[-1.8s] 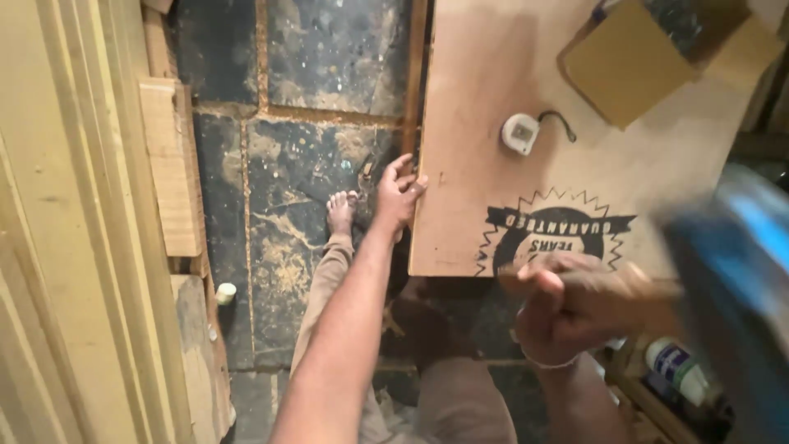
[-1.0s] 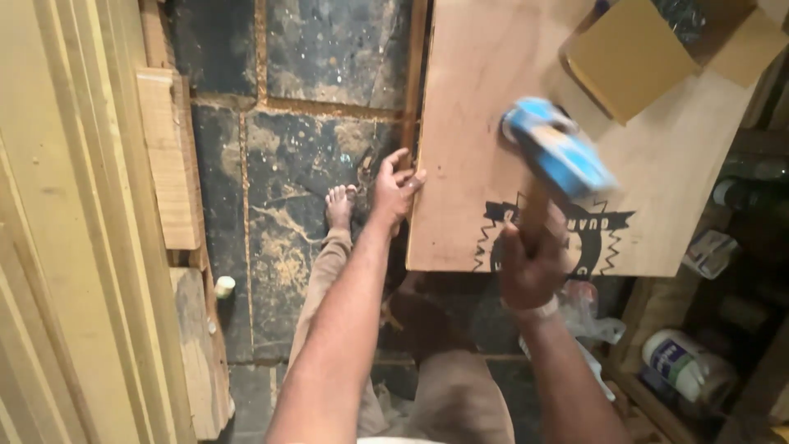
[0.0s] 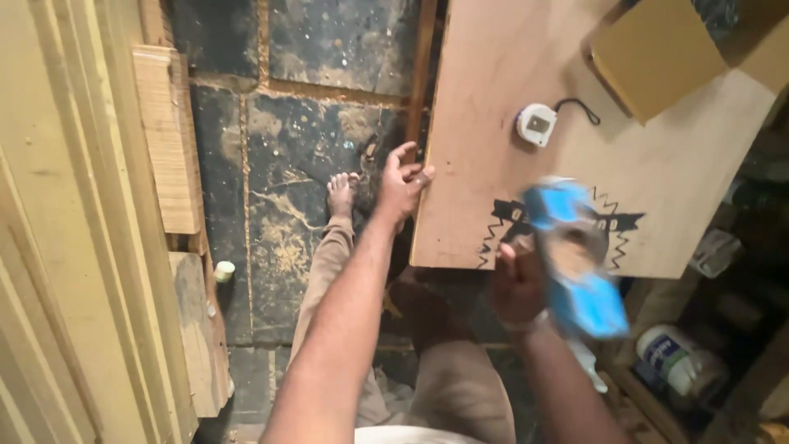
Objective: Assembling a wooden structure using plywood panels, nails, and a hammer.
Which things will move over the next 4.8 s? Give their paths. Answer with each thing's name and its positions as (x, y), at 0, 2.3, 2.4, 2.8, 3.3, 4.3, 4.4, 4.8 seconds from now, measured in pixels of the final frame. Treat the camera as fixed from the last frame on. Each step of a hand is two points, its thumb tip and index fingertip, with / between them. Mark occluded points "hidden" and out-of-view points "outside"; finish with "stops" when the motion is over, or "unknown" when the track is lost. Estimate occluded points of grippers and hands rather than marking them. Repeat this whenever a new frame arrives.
blue-headed hammer with wooden handle: (562, 259) (555, 216) (555, 216) (555, 216) (555, 216) (676, 168) (679, 171) (679, 174)
small metal nail: hidden hidden hidden (663, 332) (604, 370) hidden hidden hidden
left hand: (431, 172)/(410, 148) (459, 155)/(428, 152) (454, 167)/(419, 159) (589, 293)/(577, 294) (601, 366)/(600, 363) (636, 271)/(631, 266) (638, 267)/(634, 264) (636, 261)/(630, 258)

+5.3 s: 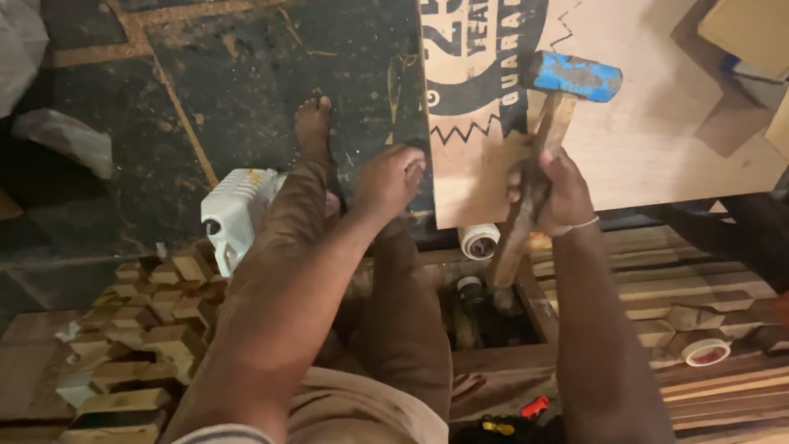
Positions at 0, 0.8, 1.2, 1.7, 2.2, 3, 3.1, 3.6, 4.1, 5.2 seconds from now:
blue-headed hammer with wooden handle: (551, 133) (470, 217) (530, 221) (532, 217) (536, 220) (515, 222) (512, 222) (552, 282) (559, 346) (486, 104)
small metal nail: hidden hidden hidden (458, 140) (458, 142) (465, 152) (462, 151) (462, 163) stops
left hand: (421, 171)/(422, 162) (427, 181)/(426, 174) (435, 162)/(430, 161) (456, 147)/(454, 141) (456, 151)/(454, 145) (463, 159)/(458, 153) (460, 163)/(458, 154) (438, 128)/(422, 103) (446, 128)/(438, 126) (433, 89)/(422, 71)
right hand: (537, 167)/(523, 148) (468, 244)/(483, 223) (508, 245)/(511, 233) (517, 242)/(510, 229) (520, 242)/(515, 238) (495, 247)/(511, 225) (496, 251)/(520, 237) (510, 274)/(530, 265) (514, 284)/(507, 280) (522, 177)/(514, 132)

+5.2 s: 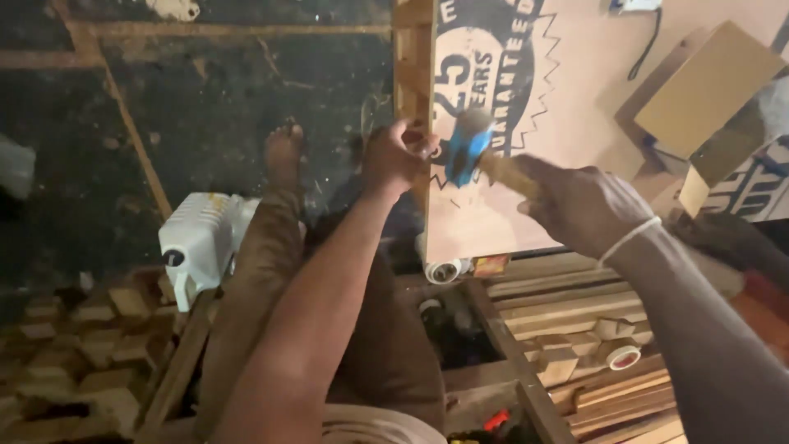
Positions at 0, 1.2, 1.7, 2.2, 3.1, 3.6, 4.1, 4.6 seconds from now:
blue-headed hammer with wooden handle: (499, 168) (470, 252) (470, 240) (486, 218) (501, 211) (501, 262) (563, 312) (463, 266)
left hand: (440, 145)/(427, 127) (440, 162)/(425, 154) (437, 161)/(424, 164) (432, 163)/(418, 166) (432, 168)/(420, 167) (429, 167)/(416, 168) (433, 161)/(414, 155) (438, 175)/(417, 163)
right hand: (526, 227)/(516, 189) (461, 292)/(467, 271) (459, 288)/(470, 287) (465, 279)/(474, 273) (462, 274)/(474, 269) (480, 301)/(488, 287) (489, 289)/(501, 290) (465, 295)/(480, 277)

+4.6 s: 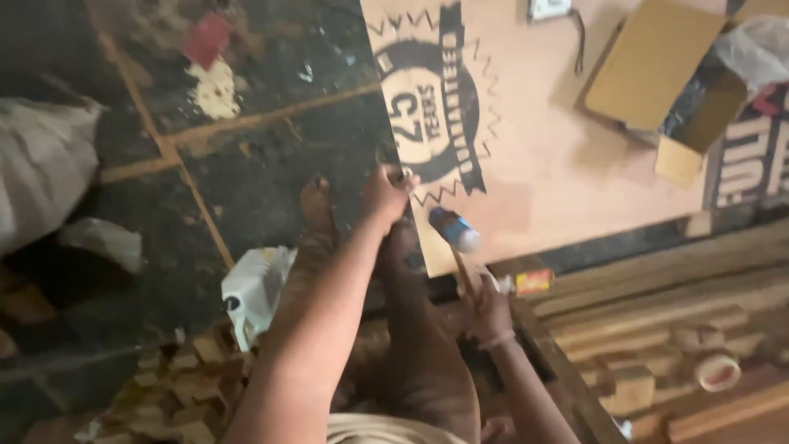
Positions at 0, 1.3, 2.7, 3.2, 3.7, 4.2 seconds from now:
blue-headed hammer with wooden handle: (461, 255) (549, 192) (520, 178) (515, 174) (517, 176) (515, 186)
left hand: (420, 175)/(403, 169) (493, 88)/(473, 50) (452, 273)/(447, 269) (441, 257)/(441, 253) stops

